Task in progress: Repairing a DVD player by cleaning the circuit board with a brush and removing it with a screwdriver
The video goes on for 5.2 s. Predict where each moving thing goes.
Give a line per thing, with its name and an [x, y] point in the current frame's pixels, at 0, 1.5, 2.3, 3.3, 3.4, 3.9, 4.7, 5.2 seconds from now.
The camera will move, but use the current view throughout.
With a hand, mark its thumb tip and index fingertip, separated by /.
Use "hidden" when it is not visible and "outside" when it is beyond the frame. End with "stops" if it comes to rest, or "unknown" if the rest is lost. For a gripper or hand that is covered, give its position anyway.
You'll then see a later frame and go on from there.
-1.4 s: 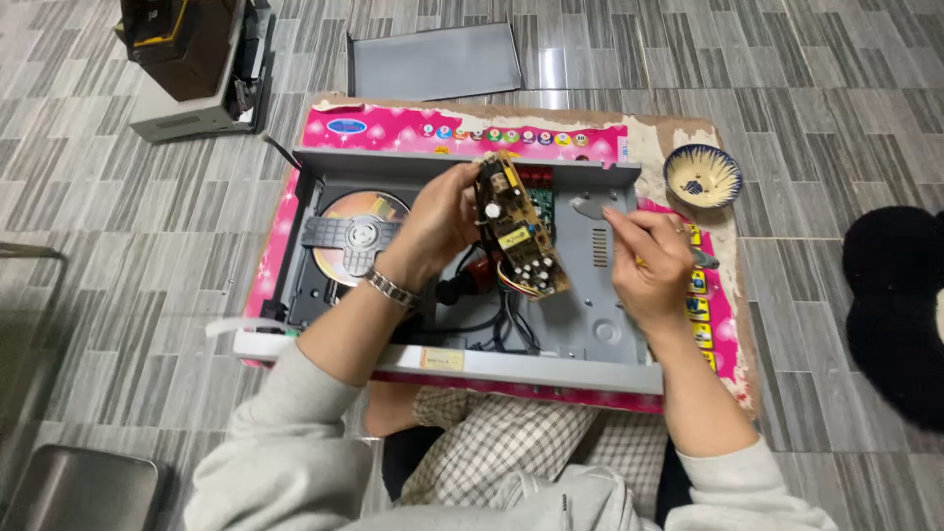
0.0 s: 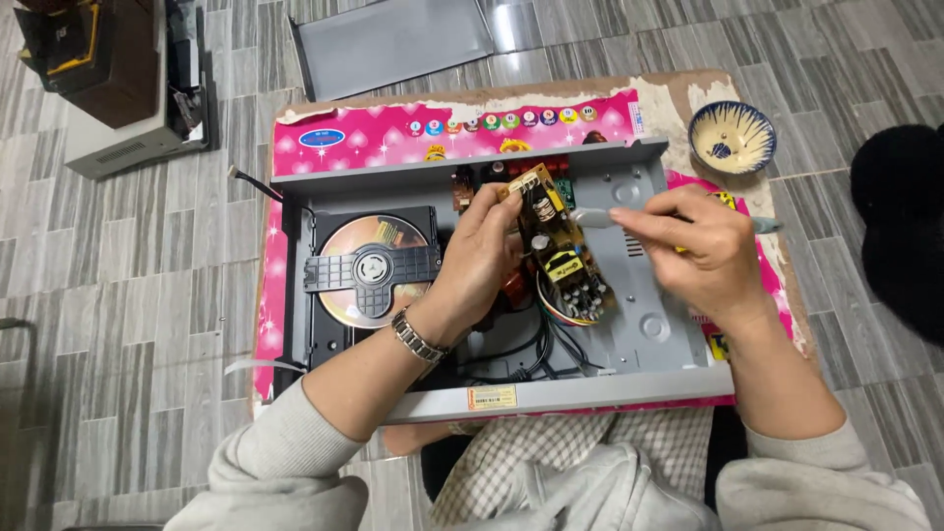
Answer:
brown power supply circuit board: [561, 245] [558, 244] [556, 239] [551, 239] [549, 235] [549, 237] [542, 232] [541, 234]
gray-blue toothbrush: [674, 221] [705, 170] [679, 180] [649, 196] [679, 176] [649, 191] [674, 213] [646, 224]
left hand: [516, 190]/[531, 194] [506, 199]/[528, 189] [505, 196]/[524, 185] [501, 200]/[522, 185] [498, 197]/[517, 182] [498, 203]/[518, 189] [484, 176]/[509, 191] [484, 177]/[511, 189]
right hand: [634, 221]/[617, 219] [665, 201]/[631, 202] [644, 204]/[617, 202] [643, 228]/[594, 224] [641, 199]/[620, 196] [632, 212]/[605, 218] [666, 253]/[626, 245] [650, 256]/[607, 248]

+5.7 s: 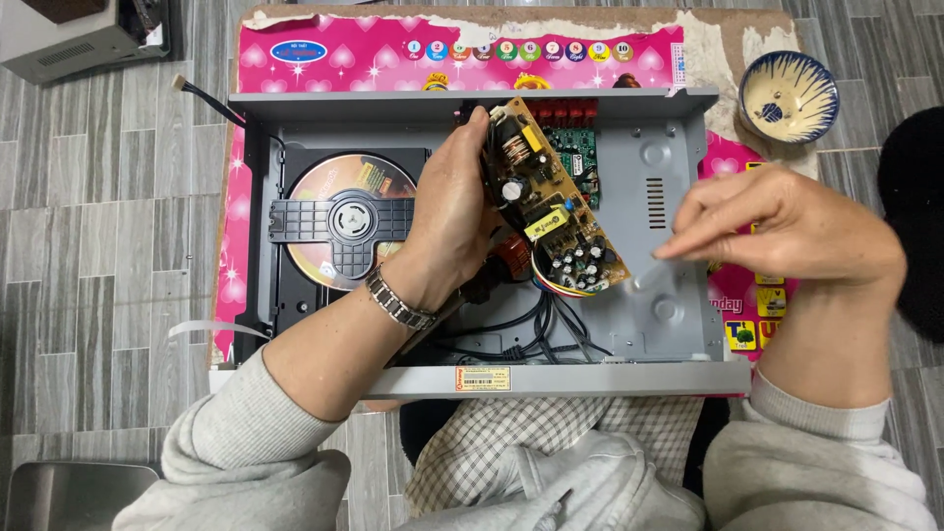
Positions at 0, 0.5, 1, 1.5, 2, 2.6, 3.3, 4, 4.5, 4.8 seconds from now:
gray-blue toothbrush: [708, 233] [700, 238] [696, 238] [752, 164] [689, 200] [708, 193] [691, 181] [713, 169] [705, 186] [703, 189]
left hand: [477, 119]/[512, 137] [477, 118]/[511, 141] [482, 121]/[513, 140] [484, 119]/[509, 142] [497, 125]/[527, 152] [489, 119]/[511, 148] [489, 124]/[511, 154] [497, 128]/[514, 155] stops
right hand: [708, 259]/[667, 259] [693, 284]/[654, 281] [686, 282]/[649, 275] [685, 196]/[696, 208] [690, 230]/[651, 148] [705, 218]/[666, 189] [610, 253]/[603, 252] [615, 226]/[611, 233] [623, 242]/[614, 242] [637, 243]/[612, 248]

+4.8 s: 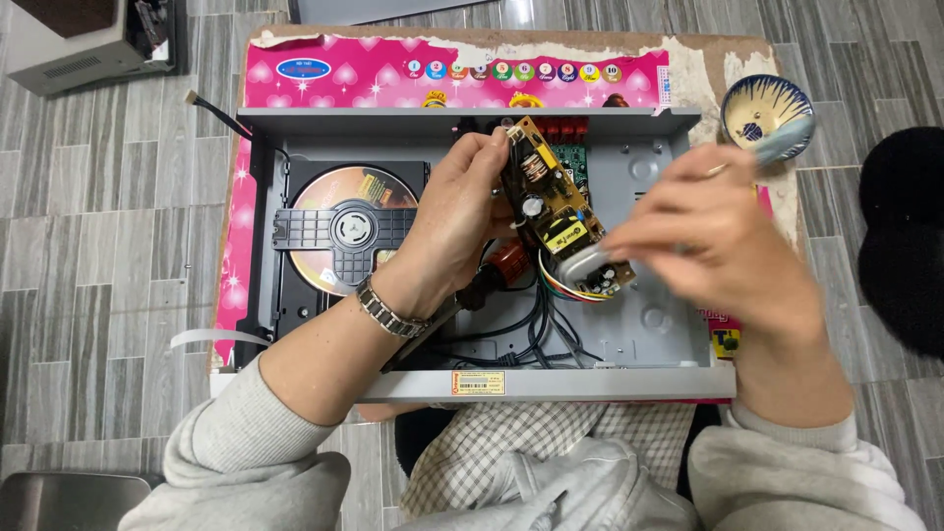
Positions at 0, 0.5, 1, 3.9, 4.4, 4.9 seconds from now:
gray-blue toothbrush: [689, 198] [725, 178] [700, 203] hidden hidden hidden
right hand: [628, 250]/[605, 254] [658, 214]/[645, 211] [641, 254]/[634, 251] unknown

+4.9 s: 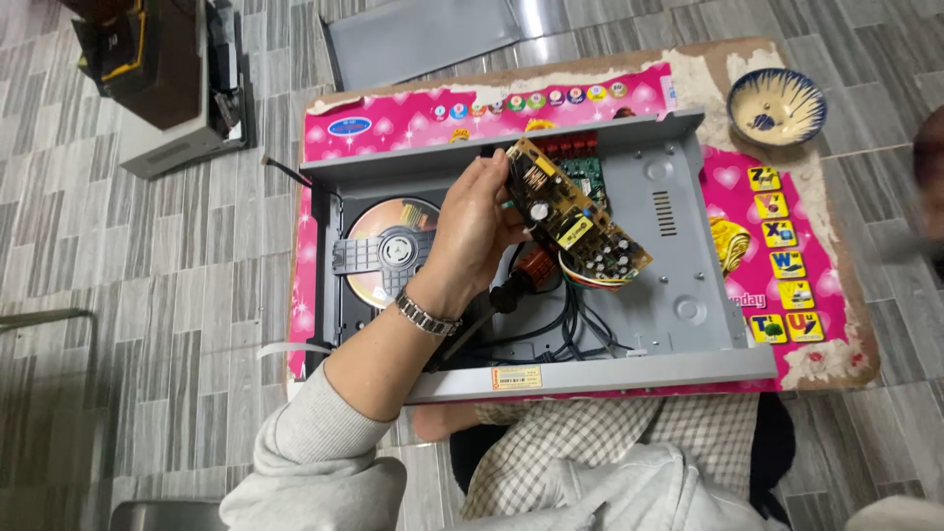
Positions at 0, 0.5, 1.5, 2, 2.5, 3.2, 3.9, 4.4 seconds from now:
brown power supply circuit board: [575, 212] [572, 208] [577, 200] [574, 212] [573, 216] [575, 188] [557, 206] [564, 201]
gray-blue toothbrush: hidden [687, 198] [721, 150] [748, 148] [715, 165] [749, 116] [685, 209] [686, 205]
left hand: [497, 150]/[514, 169] [492, 153]/[513, 172] [501, 152]/[518, 166] [505, 158]/[522, 170] [508, 161]/[520, 176] [480, 150]/[498, 157] [470, 157]/[493, 163] [483, 170]/[486, 177]

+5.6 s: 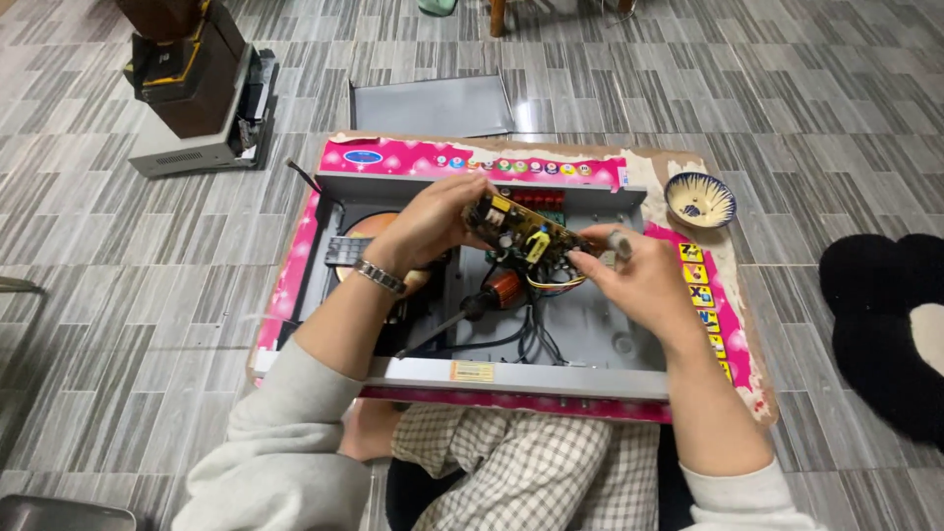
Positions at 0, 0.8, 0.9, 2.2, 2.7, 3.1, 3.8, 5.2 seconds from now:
brown power supply circuit board: [528, 236] [541, 240] [538, 242] [532, 241] [538, 238] [530, 242] [529, 241] [523, 255]
gray-blue toothbrush: [622, 252] [629, 256] [624, 259] [550, 480] [563, 436] [602, 249] [606, 221] [605, 226]
left hand: [482, 179]/[499, 187] [490, 181]/[515, 196] [489, 178]/[514, 196] [492, 181]/[513, 204] [492, 180]/[514, 203] [491, 188]/[511, 211] [485, 190]/[506, 211] [474, 202]/[496, 222]
right hand: [579, 267]/[584, 243] [582, 268]/[589, 248] [581, 269]/[587, 248] [382, 464]/[365, 453] [360, 392]/[436, 360] [575, 246]/[555, 217] [588, 234]/[563, 232] [573, 242]/[558, 231]

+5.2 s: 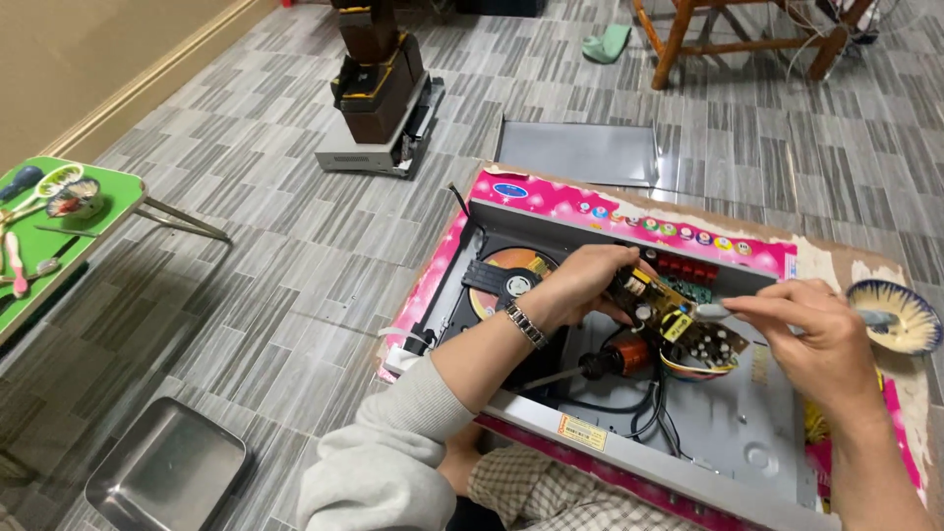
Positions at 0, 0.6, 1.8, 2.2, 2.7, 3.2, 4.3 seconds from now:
brown power supply circuit board: [677, 319] [685, 312] [698, 319] [717, 308] [710, 311] [721, 309] [724, 311]
gray-blue toothbrush: [794, 314] [779, 319] [794, 321] [863, 332] [857, 322] [899, 325] [872, 337]
left hand: [635, 250]/[653, 276] [651, 247]/[664, 271] [662, 247]/[670, 269] [670, 238]/[691, 261] [665, 241]/[685, 266] [678, 241]/[698, 270] [678, 253]/[700, 278]
right hand: [743, 320]/[729, 305] [740, 325]/[720, 308] [757, 312]/[754, 301] [832, 339]/[811, 313] [833, 334]/[809, 311] [829, 327]/[810, 314] [809, 338]/[804, 312]

